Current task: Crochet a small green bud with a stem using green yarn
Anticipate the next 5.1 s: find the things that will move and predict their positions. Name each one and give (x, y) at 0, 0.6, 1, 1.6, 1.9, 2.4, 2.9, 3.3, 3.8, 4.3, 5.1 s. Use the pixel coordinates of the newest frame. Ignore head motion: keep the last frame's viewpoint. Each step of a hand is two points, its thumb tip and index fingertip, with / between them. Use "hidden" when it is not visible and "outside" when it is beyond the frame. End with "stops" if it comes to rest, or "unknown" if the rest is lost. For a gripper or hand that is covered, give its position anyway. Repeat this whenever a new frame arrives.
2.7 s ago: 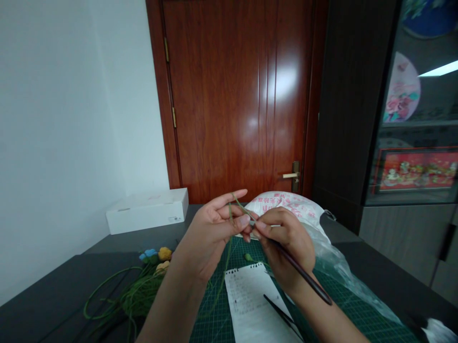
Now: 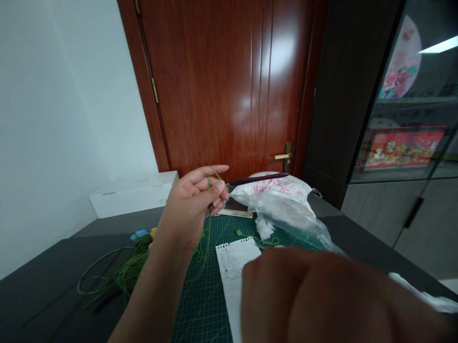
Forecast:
dark-handled crochet hook: (254, 179) (260, 182) (256, 179) (263, 188) (267, 191) (264, 192) (263, 190) (263, 189) (267, 187) (285, 222) (274, 186)
small green crochet piece with working yarn: (223, 187) (230, 187) (224, 185) (230, 191) (233, 191) (233, 194) (233, 194) (234, 194) (235, 191) (242, 196) (236, 195)
left hand: (231, 186)/(230, 170) (238, 188)/(236, 173) (231, 184)/(229, 170) (235, 191)/(235, 174) (239, 194)/(236, 173) (239, 197)/(240, 177) (236, 203)/(240, 179) (234, 204)/(239, 179) (237, 196)/(238, 176) (247, 201)/(251, 182) (243, 201)/(248, 176)

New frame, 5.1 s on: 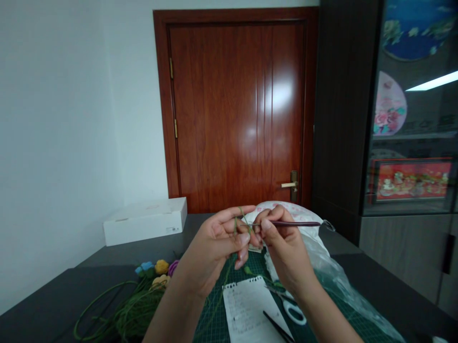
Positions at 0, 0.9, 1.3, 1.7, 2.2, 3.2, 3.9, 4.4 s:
dark-handled crochet hook: (283, 224) (281, 218) (298, 222) (290, 288) (307, 231) (299, 228) (286, 216) (305, 283)
small green crochet piece with working yarn: (250, 231) (248, 235) (252, 237) (257, 238) (253, 237) (257, 234) (252, 232) (253, 233)
left hand: (257, 237)/(260, 212) (249, 248)/(256, 217) (254, 244)/(254, 218) (268, 244)/(263, 222) (259, 242)/(242, 197) (258, 249)/(265, 217) (255, 240)/(257, 213) (258, 242)/(259, 218)
right hand: (265, 220)/(268, 228) (272, 219)/(270, 222) (281, 231)/(276, 230) (266, 243)/(262, 245) (288, 227)/(281, 232) (282, 227)/(280, 229) (275, 218)/(272, 220) (268, 244)/(263, 249)

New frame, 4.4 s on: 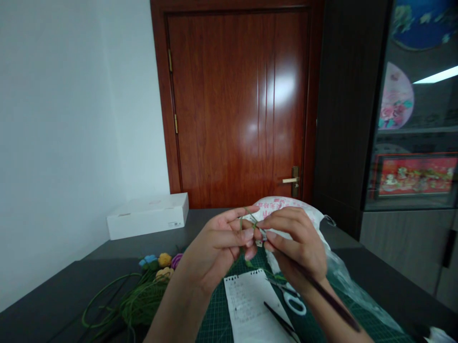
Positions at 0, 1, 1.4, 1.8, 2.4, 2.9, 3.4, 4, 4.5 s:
dark-handled crochet hook: (306, 275) (297, 262) (299, 215) (292, 216) (295, 277) (291, 209) (288, 271) (286, 217) (302, 215)
left hand: (260, 235)/(261, 212) (262, 228)/(256, 197) (256, 243)/(269, 215) (263, 235)/(266, 206) (261, 233)/(264, 210) (262, 228)/(261, 207) (265, 228)/(261, 202) (266, 234)/(266, 203) (256, 230)/(263, 212)
right hand: (270, 237)/(265, 242) (265, 228)/(268, 235) (292, 213)/(287, 222) (270, 216)/(271, 218) (266, 236)/(266, 242) (282, 205)/(282, 221) (267, 229)/(264, 236) (271, 215)/(273, 222) (286, 222)/(284, 221)

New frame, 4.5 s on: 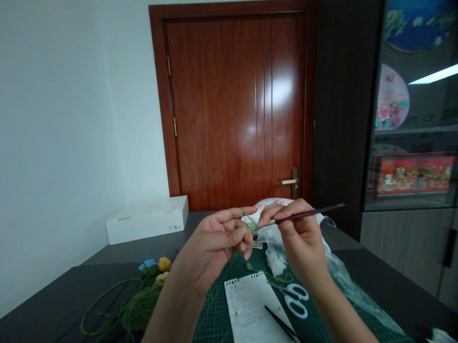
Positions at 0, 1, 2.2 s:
dark-handled crochet hook: (298, 215) (295, 238) (294, 212)
left hand: (252, 231)/(260, 213) (259, 226)/(257, 203) (250, 232)/(257, 213)
right hand: (282, 223)/(280, 222) (264, 224)/(271, 230) (281, 220)/(278, 221)

